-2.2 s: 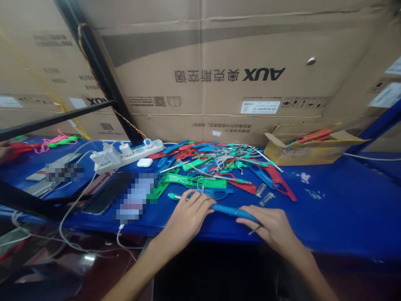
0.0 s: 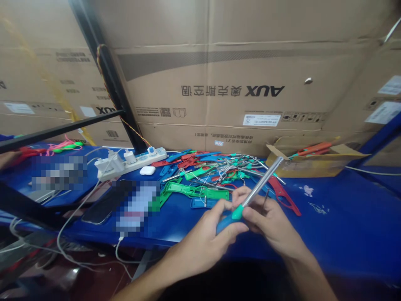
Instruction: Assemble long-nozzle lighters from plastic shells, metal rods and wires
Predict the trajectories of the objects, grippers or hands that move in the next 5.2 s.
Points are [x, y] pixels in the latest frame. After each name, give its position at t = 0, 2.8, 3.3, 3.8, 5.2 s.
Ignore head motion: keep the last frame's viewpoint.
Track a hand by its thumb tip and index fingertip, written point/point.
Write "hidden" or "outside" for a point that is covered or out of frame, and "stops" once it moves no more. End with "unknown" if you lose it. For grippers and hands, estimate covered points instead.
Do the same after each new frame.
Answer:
blue long-nozzle lighter: [231, 220] [210, 231] [208, 230] [207, 227] [207, 222]
small screwdriver: hidden hidden hidden [353, 214] [252, 225]
left hand: [245, 223]/[241, 217] [224, 239]/[233, 226] [227, 240]/[234, 227] [226, 236]/[232, 226] [232, 246]/[237, 237]

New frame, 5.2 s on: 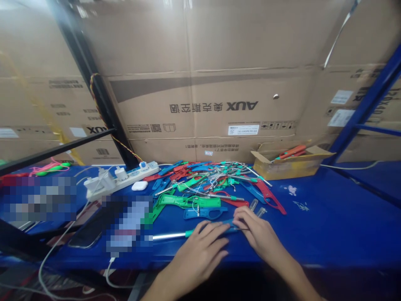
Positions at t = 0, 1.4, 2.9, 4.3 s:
small screwdriver: [244, 229] [244, 233] [251, 211] [245, 213]
left hand: [226, 253]/[231, 243] [227, 253]/[231, 243] [227, 254]/[232, 246] [228, 259]/[234, 252]
right hand: [237, 220]/[235, 224] [237, 222]/[234, 224] [249, 213]/[249, 206] [244, 215]/[240, 198]

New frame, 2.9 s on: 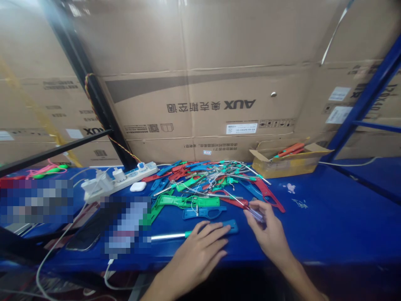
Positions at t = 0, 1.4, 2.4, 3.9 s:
left hand: [226, 253]/[231, 245] [227, 258]/[233, 251] [219, 250]/[230, 238] [225, 253]/[235, 236]
right hand: [247, 212]/[248, 205] [242, 214]/[238, 197] [253, 215]/[247, 200] [253, 216]/[246, 201]

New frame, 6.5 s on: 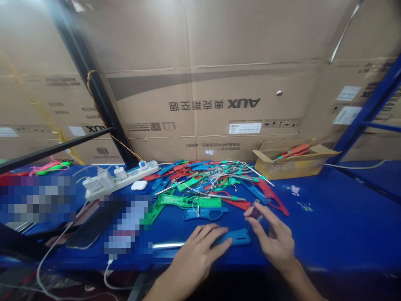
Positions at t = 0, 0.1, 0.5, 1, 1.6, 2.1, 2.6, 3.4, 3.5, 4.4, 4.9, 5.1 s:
right hand: [250, 219]/[253, 204] [250, 219]/[254, 203] [254, 219]/[256, 205] [254, 219]/[256, 206] [260, 219]/[253, 205] [263, 218]/[257, 202] [259, 218]/[256, 203] [260, 219]/[254, 210] [261, 218]/[254, 207] [262, 220]/[252, 205] [261, 219]/[252, 209] [256, 219]/[258, 209]

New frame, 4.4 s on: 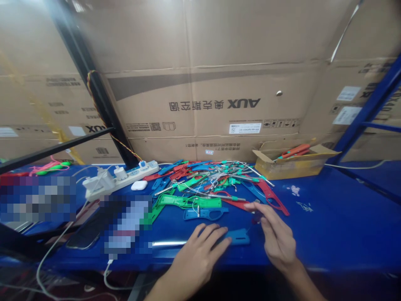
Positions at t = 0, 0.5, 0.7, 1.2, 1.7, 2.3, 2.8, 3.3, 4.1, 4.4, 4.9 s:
right hand: [262, 220]/[252, 205] [261, 219]/[252, 209] [256, 219]/[258, 209] [254, 219]/[253, 211] [256, 217]/[253, 206] [255, 217]/[254, 206] [258, 217]/[252, 206] stops

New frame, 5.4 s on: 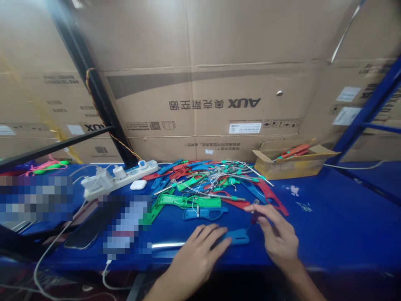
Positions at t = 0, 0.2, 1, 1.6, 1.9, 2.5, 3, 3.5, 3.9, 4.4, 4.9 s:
blue long-nozzle lighter: [208, 240] [208, 240] [207, 239] [208, 240] [208, 240] [208, 240] [210, 238] [208, 238] [205, 240] [215, 216] [216, 217]
small screwdriver: [254, 219] [254, 219] [254, 220] [256, 223] [256, 225] [258, 221] [258, 224] [259, 227] [254, 226] [261, 221] [261, 221]
left hand: [212, 248]/[232, 239] [212, 248]/[232, 239] [212, 248]/[232, 239] [213, 248]/[232, 239] [214, 248]/[232, 239] [212, 249]/[232, 240] [214, 252]/[232, 248] [216, 266]/[230, 268] [213, 268]/[227, 270] [214, 255]/[228, 252] [215, 256]/[228, 252]
right hand: [258, 218]/[251, 206] [255, 216]/[253, 207] [254, 218]/[253, 212] [260, 221]/[254, 217] [256, 224]/[255, 220] [251, 225]/[255, 219] [241, 225]/[229, 219] [224, 248]/[209, 234] [215, 246]/[204, 236] [223, 233]/[218, 218] [224, 229]/[219, 219]

